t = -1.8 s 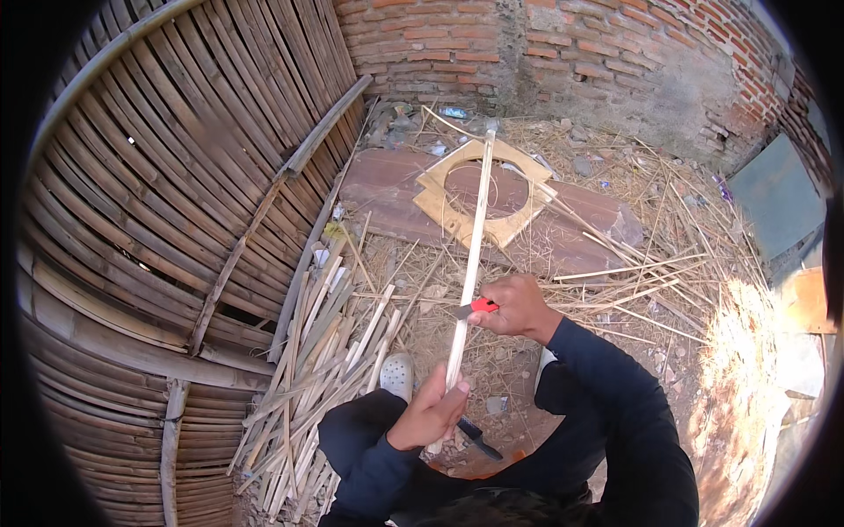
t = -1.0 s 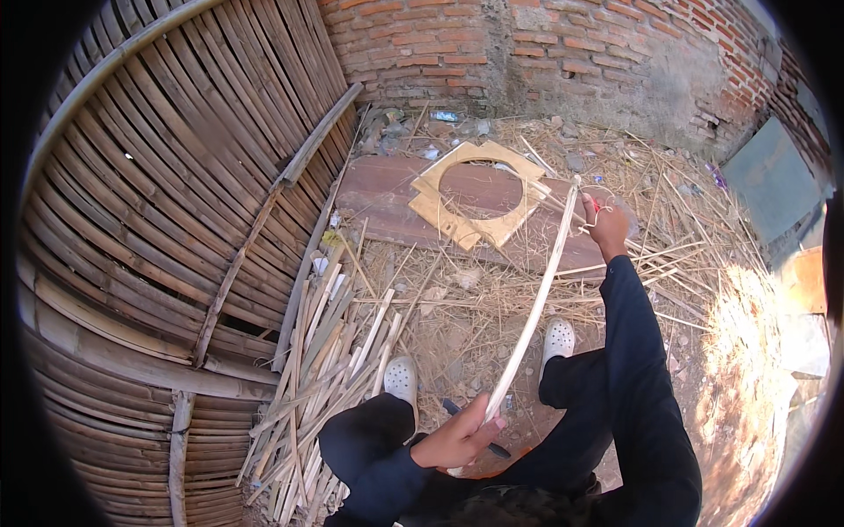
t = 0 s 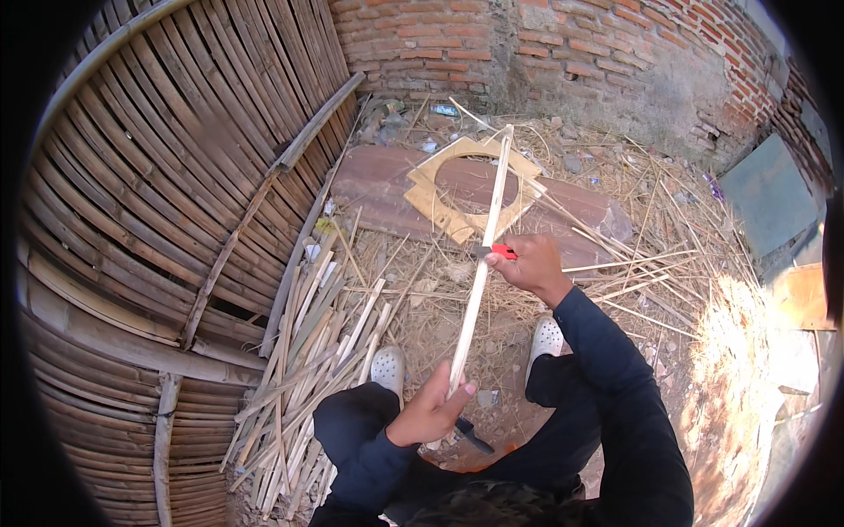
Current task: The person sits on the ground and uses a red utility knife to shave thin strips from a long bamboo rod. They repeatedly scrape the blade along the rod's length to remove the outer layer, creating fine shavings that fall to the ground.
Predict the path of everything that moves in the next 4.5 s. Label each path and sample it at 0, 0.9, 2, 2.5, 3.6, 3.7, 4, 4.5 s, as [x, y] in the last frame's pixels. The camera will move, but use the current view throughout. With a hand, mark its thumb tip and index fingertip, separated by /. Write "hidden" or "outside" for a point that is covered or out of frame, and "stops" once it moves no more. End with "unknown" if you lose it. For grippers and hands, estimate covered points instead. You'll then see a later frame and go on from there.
long bamboo strip: [479, 283] [464, 285] [451, 285] [459, 296] [493, 306] [495, 327] [478, 316] [484, 288]
red utility knife: [501, 250] [490, 256] [462, 318] [478, 287] [535, 217] [543, 215] [520, 237] [514, 211]
left hand: [470, 384]/[464, 382] [461, 390]/[451, 383] [450, 392]/[441, 386] [457, 397]/[446, 391] [472, 425]/[464, 409] [474, 444]/[464, 431] [470, 435]/[464, 433] [486, 339]/[491, 347]
right hand: [480, 261]/[509, 259] [473, 270]/[500, 258] [445, 331]/[480, 319] [460, 299]/[489, 292] [519, 218]/[541, 228] [525, 214]/[545, 223] [508, 215]/[514, 244] [494, 201]/[496, 224]

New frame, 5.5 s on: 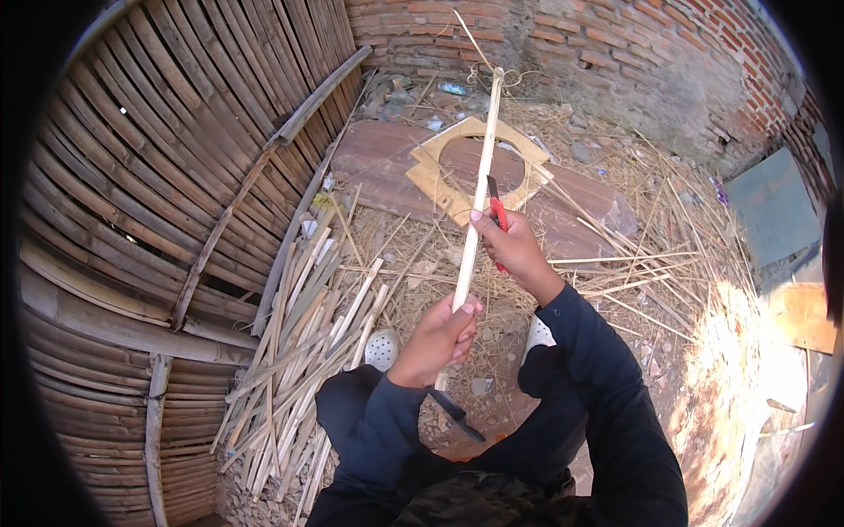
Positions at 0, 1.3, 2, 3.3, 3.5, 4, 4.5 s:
long bamboo strip: [473, 237] [467, 257] [463, 258] [451, 248] [450, 248] [441, 237] [469, 260]
red utility knife: [497, 215] [495, 214] [489, 226] [460, 294] [467, 275] [460, 288] [499, 226]
left hand: [469, 303]/[478, 309] [459, 321]/[448, 331] [454, 328]/[442, 332] [442, 333]/[445, 349] [447, 336]/[447, 349] [446, 334]/[447, 350] [461, 351]/[460, 354]
right hand: [468, 221]/[475, 236] [472, 222]/[501, 228] [465, 239]/[494, 238] [445, 302]/[481, 288] [450, 291]/[483, 276] [446, 293]/[482, 282] [470, 245]/[505, 244]

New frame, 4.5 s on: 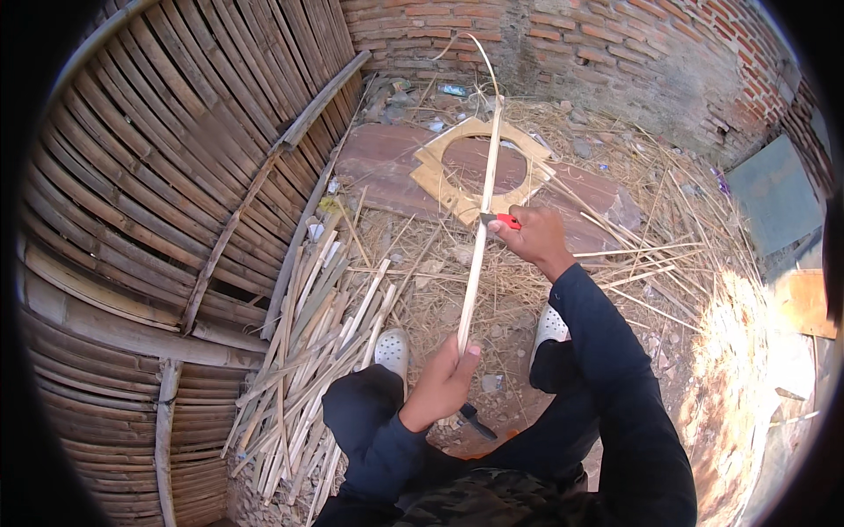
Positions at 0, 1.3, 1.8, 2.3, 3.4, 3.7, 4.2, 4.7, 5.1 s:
long bamboo strip: [479, 254] [473, 263] [486, 301] [471, 305] [457, 290] [487, 312] [488, 335] [428, 313] [457, 233]
red utility knife: [506, 221] [502, 226] [523, 214] [500, 244] [512, 254] [517, 222] [527, 201] [497, 247] [472, 285]
left hand: [472, 344]/[471, 347] [467, 365]/[462, 372] [479, 425]/[466, 431] [468, 427]/[464, 433] [456, 404]/[455, 424] [473, 432]/[467, 451] [477, 447]/[473, 469] [435, 394]/[435, 418] [463, 315]/[457, 339]
right hand: [480, 240]/[513, 239] [482, 239]/[511, 233] [511, 214]/[532, 214] [490, 242]/[515, 242] [498, 263]/[517, 260] [497, 228]/[523, 231] [512, 204]/[534, 207] [477, 253]/[510, 269] [455, 301]/[485, 286]

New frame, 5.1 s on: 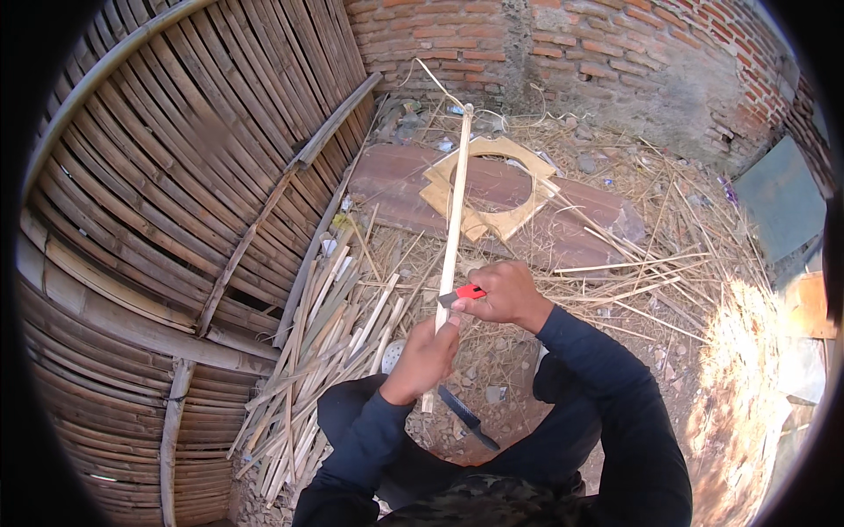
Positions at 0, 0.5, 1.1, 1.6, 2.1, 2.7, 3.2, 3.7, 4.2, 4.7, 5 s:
long bamboo strip: [452, 244] [456, 251] [457, 274] [472, 282] [468, 275] [491, 299] [513, 303] [461, 274] [459, 273] [458, 274] [467, 284]
red utility knife: [468, 292] [479, 252] [477, 268] [502, 236] [498, 252] [542, 208] [510, 248] [471, 295] [477, 270] [468, 295] [489, 262]
left hand: [457, 319]/[452, 342] [465, 332]/[460, 348] [460, 349]/[458, 367] [468, 360]/[464, 372] [466, 364]/[457, 375] [474, 388]/[468, 394] [483, 400]/[475, 405] [457, 354]/[466, 353] [454, 357]/[461, 347] [454, 363]/[460, 358] [458, 370]/[462, 363]
right hand: [451, 307]/[481, 294] [465, 260]/[496, 258] [462, 276]/[492, 275] [482, 247]/[509, 252] [480, 265]/[506, 256] [520, 211]/[541, 216] [559, 191]/[568, 215] [458, 303]/[489, 297] [457, 289]/[492, 280] [453, 303]/[486, 293] [474, 268]/[503, 260]

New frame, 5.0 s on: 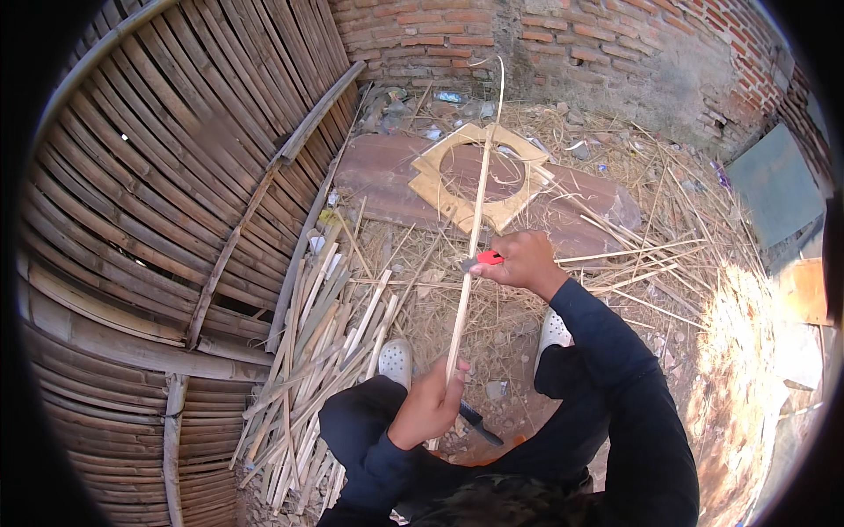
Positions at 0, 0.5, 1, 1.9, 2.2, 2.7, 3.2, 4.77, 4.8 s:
long bamboo strip: [467, 283] [511, 312] [449, 274] [453, 273] [476, 286] [465, 280] [486, 306] [462, 281] [464, 282]
red utility knife: [488, 258] [562, 198] [467, 313] [484, 265] [496, 249] [492, 263] [521, 210] [478, 308] [476, 315]
left hand: [463, 376]/[466, 367] [486, 398]/[492, 389] [452, 351]/[470, 352] [462, 375]/[463, 363] [476, 391]/[474, 378] [472, 389]/[465, 375] [483, 411]/[473, 392] [453, 367]/[453, 392] [454, 368]/[454, 393]
right hand: [473, 265]/[502, 254] [545, 188]/[567, 208] [453, 320]/[487, 307] [468, 279]/[496, 272] [475, 266]/[507, 261] [469, 284]/[501, 271] [496, 221]/[523, 228] [461, 320]/[487, 299] [462, 318]/[488, 296]

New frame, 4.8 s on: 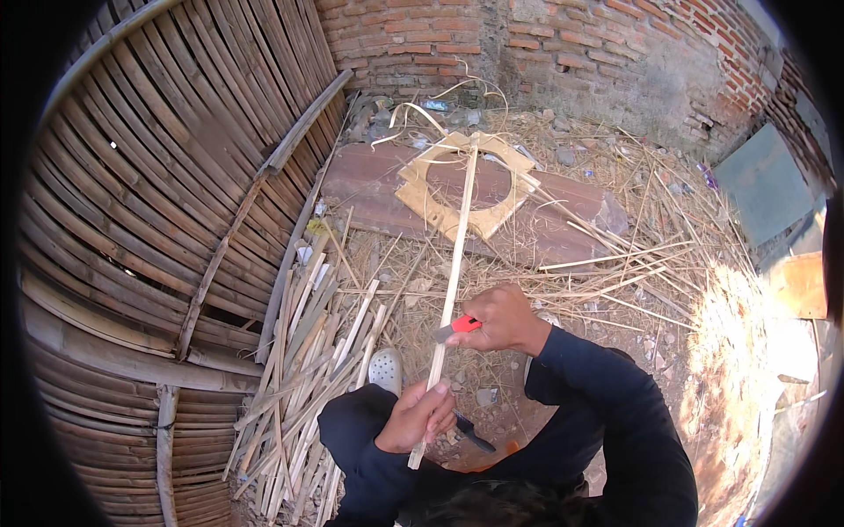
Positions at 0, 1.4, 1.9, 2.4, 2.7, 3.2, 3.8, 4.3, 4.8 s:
long bamboo strip: [451, 292] [480, 306] [499, 320] [446, 276] [447, 263] [462, 287] [471, 286] [487, 295] [510, 318]
red utility knife: [463, 324] [513, 234] [557, 198] [481, 306] [487, 284] [482, 290] [489, 290] [528, 234] [572, 200]
left hand: [442, 378]/[443, 402] [463, 392]/[452, 421] [461, 414]/[448, 436] [451, 375]/[452, 397] [450, 368]/[456, 389] [456, 378]/[461, 384] [455, 390]/[458, 397] [464, 403]/[463, 408] [472, 425]/[467, 428]
right hand: [449, 327]/[475, 306] [491, 244]/[520, 243] [543, 203]/[558, 213] [468, 314]/[494, 308] [468, 303]/[495, 296] [465, 310]/[496, 294] [474, 302]/[502, 291] [509, 240]/[533, 247] [555, 197]/[566, 208]

